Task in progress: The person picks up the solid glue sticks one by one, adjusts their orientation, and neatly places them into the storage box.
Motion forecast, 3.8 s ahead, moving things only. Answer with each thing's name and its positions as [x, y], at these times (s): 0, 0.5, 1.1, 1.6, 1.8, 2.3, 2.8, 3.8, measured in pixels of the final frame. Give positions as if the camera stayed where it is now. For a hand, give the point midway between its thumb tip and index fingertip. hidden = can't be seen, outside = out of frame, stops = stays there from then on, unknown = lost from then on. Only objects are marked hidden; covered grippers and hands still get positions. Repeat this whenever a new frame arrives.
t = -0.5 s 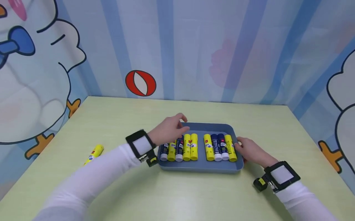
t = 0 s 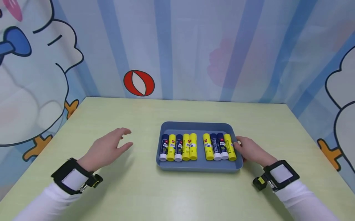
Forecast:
yellow glue stick: hidden hidden [85, 159] [86, 157] [95, 153] [133, 142] [161, 138] [198, 144]
left hand: [135, 137] [112, 149] [94, 150] [94, 149] [105, 143] [139, 133] [163, 129] [201, 136]

